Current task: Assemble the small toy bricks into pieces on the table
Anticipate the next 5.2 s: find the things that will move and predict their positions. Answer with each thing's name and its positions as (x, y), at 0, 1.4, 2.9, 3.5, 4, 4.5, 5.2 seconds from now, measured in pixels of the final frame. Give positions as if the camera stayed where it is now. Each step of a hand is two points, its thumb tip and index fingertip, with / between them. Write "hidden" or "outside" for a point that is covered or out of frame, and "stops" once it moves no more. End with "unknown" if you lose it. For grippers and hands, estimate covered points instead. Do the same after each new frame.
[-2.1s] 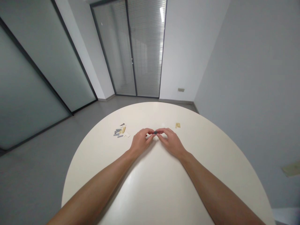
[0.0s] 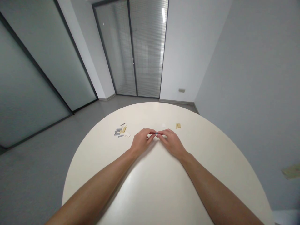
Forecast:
small dark gray toy brick piece: (157, 133) (156, 133) (156, 133) (156, 134) (156, 133) (155, 133) (146, 130)
left hand: (154, 135)/(156, 133) (153, 136)/(156, 133) (154, 135)/(156, 132) (154, 135)/(156, 133) (154, 135)/(155, 132) (153, 135)/(155, 133) (145, 131)/(148, 129)

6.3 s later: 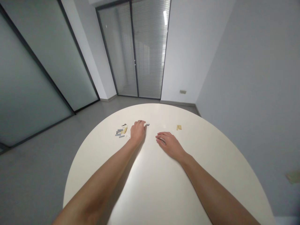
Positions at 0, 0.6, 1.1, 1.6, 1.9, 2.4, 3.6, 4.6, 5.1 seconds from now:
small white toy brick piece: hidden hidden (142, 133) (154, 136) (153, 135) (155, 137) stops
left hand: (144, 126)/(146, 123) (144, 135)/(141, 130) (140, 136)/(142, 129) (148, 140)/(156, 135) (151, 141)/(155, 134) (151, 140)/(154, 134) (151, 139)/(154, 136) (152, 137)/(154, 133) (152, 137)/(155, 133)

